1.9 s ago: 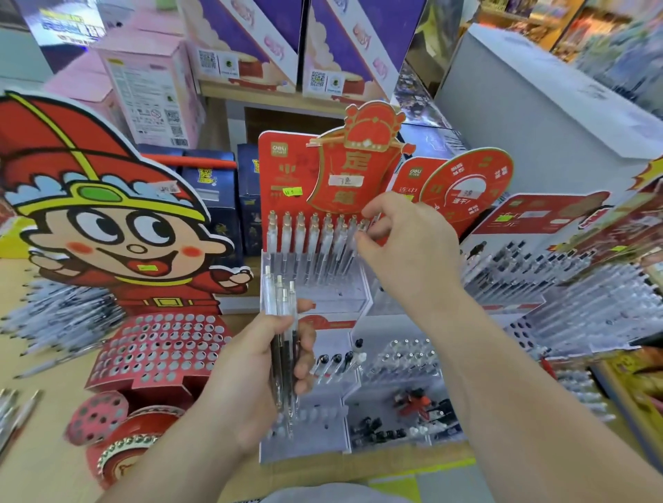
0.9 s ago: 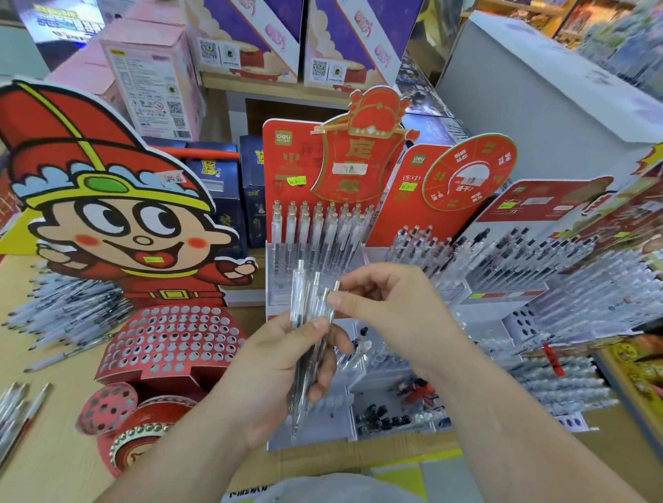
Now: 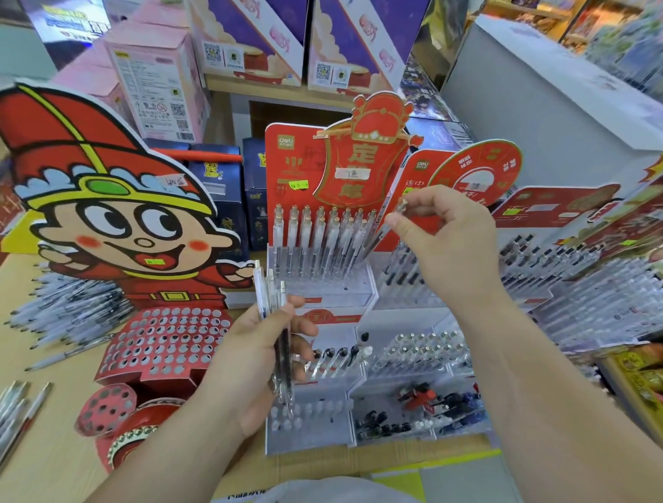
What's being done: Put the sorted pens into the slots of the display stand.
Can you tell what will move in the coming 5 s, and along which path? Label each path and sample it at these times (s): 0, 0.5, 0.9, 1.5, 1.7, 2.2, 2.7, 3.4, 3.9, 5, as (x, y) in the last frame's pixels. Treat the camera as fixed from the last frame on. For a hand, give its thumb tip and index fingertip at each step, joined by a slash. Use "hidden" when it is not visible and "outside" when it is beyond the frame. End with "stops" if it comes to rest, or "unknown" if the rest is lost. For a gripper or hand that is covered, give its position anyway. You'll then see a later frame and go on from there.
small bunch of clear gel pens: (278, 334) (276, 334) (282, 337) (289, 341) (280, 351) (236, 363) (190, 367) (193, 364) (211, 356) hidden
clear gel pen: (380, 234) (378, 232) (366, 246) (363, 245) (363, 245) hidden hidden hidden hidden hidden
clear gel pen: hidden hidden hidden (303, 340) (296, 350) (263, 350) (284, 236) (272, 253) (266, 256) hidden
clear gel pen: hidden hidden hidden hidden hidden hidden hidden hidden (220, 348) (301, 243)
left hand: (291, 303)/(304, 298) (292, 304)/(304, 296) (297, 306)/(311, 299) (318, 324)/(331, 329) (309, 331)/(318, 356) (257, 347)/(272, 347) (207, 346)/(228, 339) (212, 341)/(233, 336) (232, 340)/(252, 338) (246, 333)/(263, 350)
right hand: (388, 213)/(399, 204) (387, 210)/(397, 201) (364, 231)/(373, 220) (313, 299)/(320, 287) (298, 318)/(311, 313) (269, 323)/(279, 322) (302, 218)/(303, 204) (277, 239)/(275, 227) (275, 246)/(281, 234) (316, 216)/(312, 196)

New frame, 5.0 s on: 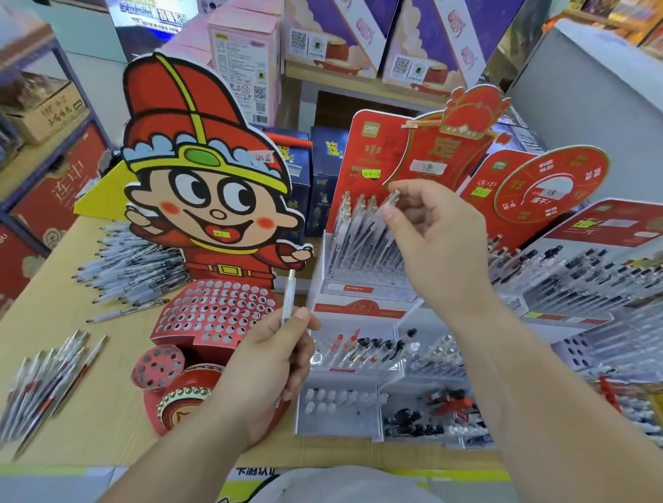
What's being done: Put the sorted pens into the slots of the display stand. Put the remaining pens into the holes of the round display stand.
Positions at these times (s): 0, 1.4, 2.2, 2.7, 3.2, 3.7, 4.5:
clear gel pen: (287, 316) (346, 313) (388, 232) (365, 245) (374, 248) hidden hidden
left hand: (303, 311)/(317, 330) (365, 317)/(364, 338) (326, 272)/(325, 253) (326, 274)/(325, 254) (318, 279)/(312, 260) (144, 416)/(126, 403) outside
right hand: (388, 205)/(387, 186) (358, 293)/(358, 281) (403, 212)/(408, 199) (370, 229)/(373, 215) (378, 241)/(384, 217) (228, 382)/(236, 358) outside/(29, 387)

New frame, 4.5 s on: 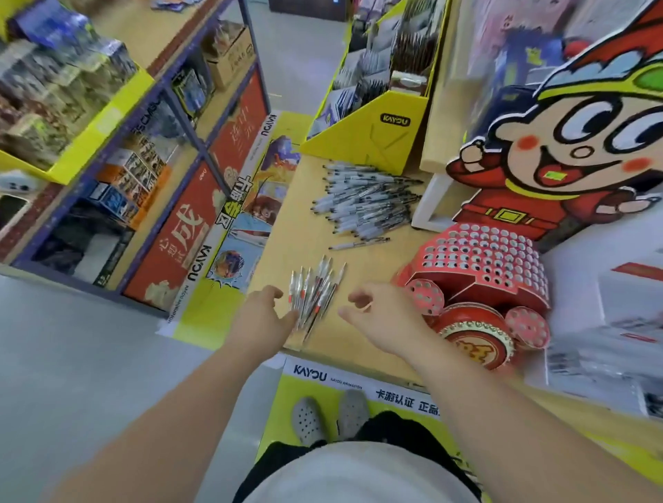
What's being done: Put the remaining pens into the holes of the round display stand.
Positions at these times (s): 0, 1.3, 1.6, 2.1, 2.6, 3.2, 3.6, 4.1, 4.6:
bunch of clear pens with red labels: (314, 296) (318, 287) (317, 289) (314, 289) (313, 285) (316, 274) (332, 266) (366, 269) (422, 308)
clear gel pen: hidden hidden hidden hidden hidden (327, 271) (348, 257) (396, 265) (501, 280)
left hand: (297, 308)/(278, 292) (318, 293)/(311, 286) (318, 292)/(312, 287) (313, 288)/(312, 288) (312, 283)/(314, 285) (320, 270)/(320, 279) (342, 262)/(349, 256) (372, 265)/(390, 253) (425, 318)/(446, 316)
right hand: (338, 305)/(347, 296) (324, 290)/(327, 288) (320, 291)/(323, 287) (312, 289)/(316, 291) (312, 285)/(315, 288) (322, 277)/(321, 274) (341, 261)/(347, 258) (388, 254)/(388, 248) (499, 268)/(492, 264)

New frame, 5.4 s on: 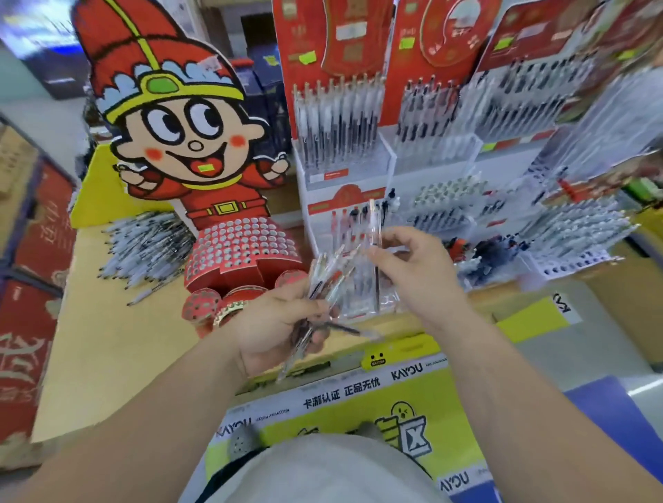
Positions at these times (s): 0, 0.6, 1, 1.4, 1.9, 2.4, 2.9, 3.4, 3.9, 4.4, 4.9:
bunch of clear pens with red labels: (316, 306) (373, 337) (405, 389) (402, 409) (385, 396) (390, 394) (418, 408) (549, 438) (540, 404) (345, 242) (263, 191)
clear gel pen: (375, 254) (468, 334) (476, 415) (451, 431) (407, 407) (399, 406) (436, 423) (588, 471) (650, 453) (483, 261) (375, 80)
clear gel pen with red label: (347, 329) hidden hidden hidden (398, 400) (394, 406) (424, 420) (568, 457) (581, 428) (370, 250) (279, 184)
left hand: (334, 311)/(342, 299) (388, 349)/(385, 338) (413, 397)/(412, 387) (406, 415)/(403, 413) (388, 400)/(385, 396) (390, 399)/(392, 398) (422, 411)/(422, 411) (557, 448)/(568, 446) (563, 409)/(559, 398) (367, 241)/(378, 240) (278, 181)/(291, 180)
right hand: (367, 243)/(367, 240) (463, 332)/(461, 326) (472, 403)/(470, 412) (446, 419)/(445, 427) (406, 402)/(404, 406) (397, 402)/(396, 404) (433, 417)/(432, 421) (574, 450)/(578, 458) (619, 416)/(623, 408) (493, 246)/(505, 250) (385, 76)/(393, 78)

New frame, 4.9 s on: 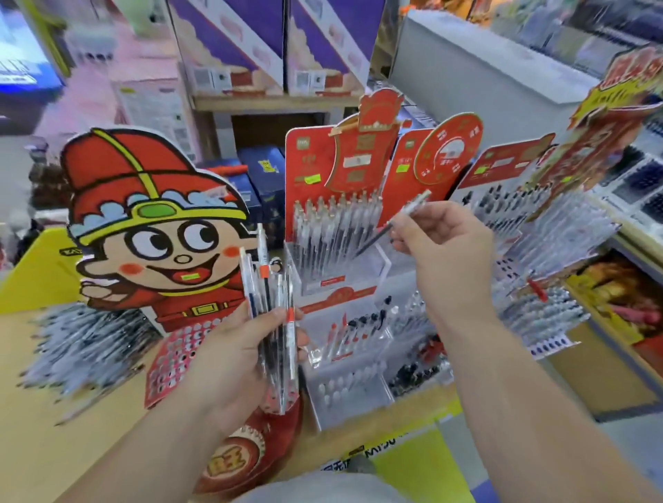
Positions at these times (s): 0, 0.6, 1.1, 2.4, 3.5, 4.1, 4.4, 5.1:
bunch of clear pens with red labels: (267, 322) (279, 313) (281, 312) (306, 314) (291, 321) (294, 322) (299, 314) (281, 309)
clear gel pen: (394, 223) (340, 241) (338, 248) (343, 240) hidden hidden hidden hidden
clear gel pen with red label: (291, 322) (302, 315) (305, 314) (333, 319) (342, 304) (331, 355) (337, 334) (362, 221)
clear gel pen: hidden hidden hidden hidden (311, 338) (309, 351) (309, 347) (296, 333)
left hand: (286, 310)/(297, 306) (299, 307)/(306, 300) (303, 306)/(309, 296) (327, 311)/(334, 291) (316, 310)/(313, 295) (327, 320)/(322, 303) (330, 320)/(327, 309) (304, 301)/(305, 299)
right hand: (400, 216)/(408, 218) (344, 230)/(352, 233) (342, 231)/(345, 233) (331, 277)/(335, 289) (376, 320)/(386, 304) (328, 315)/(331, 316) (346, 295)/(348, 298) (378, 200)/(383, 203)

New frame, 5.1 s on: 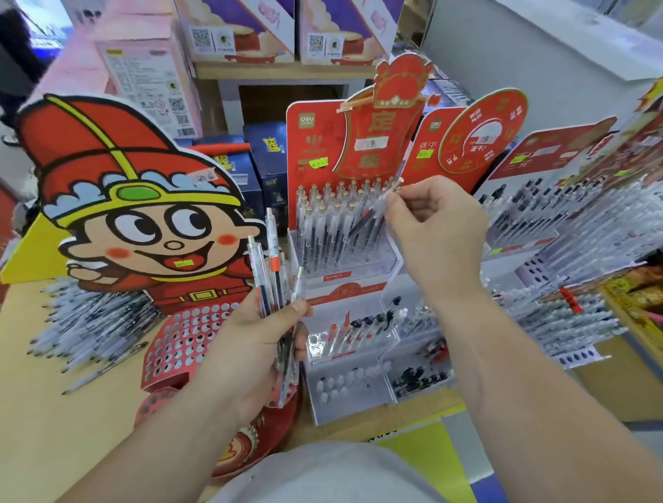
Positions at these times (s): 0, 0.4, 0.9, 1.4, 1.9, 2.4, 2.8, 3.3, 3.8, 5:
bunch of clear pens with red labels: (276, 306) (280, 303) (286, 301) (309, 287) (293, 302) (287, 300) (288, 299) (291, 300) (293, 302) (297, 299)
clear gel pen with red label: (371, 215) (358, 231) (354, 235) hidden hidden hidden hidden hidden hidden hidden
clear gel pen: (290, 334) (295, 329) (303, 334) (330, 325) (416, 204) (385, 215) (386, 212) (368, 234) (366, 232) (382, 225)
left hand: (302, 300)/(303, 296) (304, 296)/(306, 292) (321, 304)/(316, 290) (331, 288)/(343, 282) (310, 285)/(325, 281) (305, 287)/(321, 280) (304, 286)/(320, 279) (307, 284)/(320, 279) (310, 291)/(325, 282) (316, 292)/(325, 285)
right hand: (392, 191)/(398, 195) (371, 210)/(376, 219) (365, 224)/(371, 231) (348, 280)/(350, 280) (445, 172)/(451, 174) (401, 187)/(408, 186) (402, 179)/(409, 181) (372, 210)/(378, 208) (374, 211)/(382, 218) (449, 196)/(454, 195)

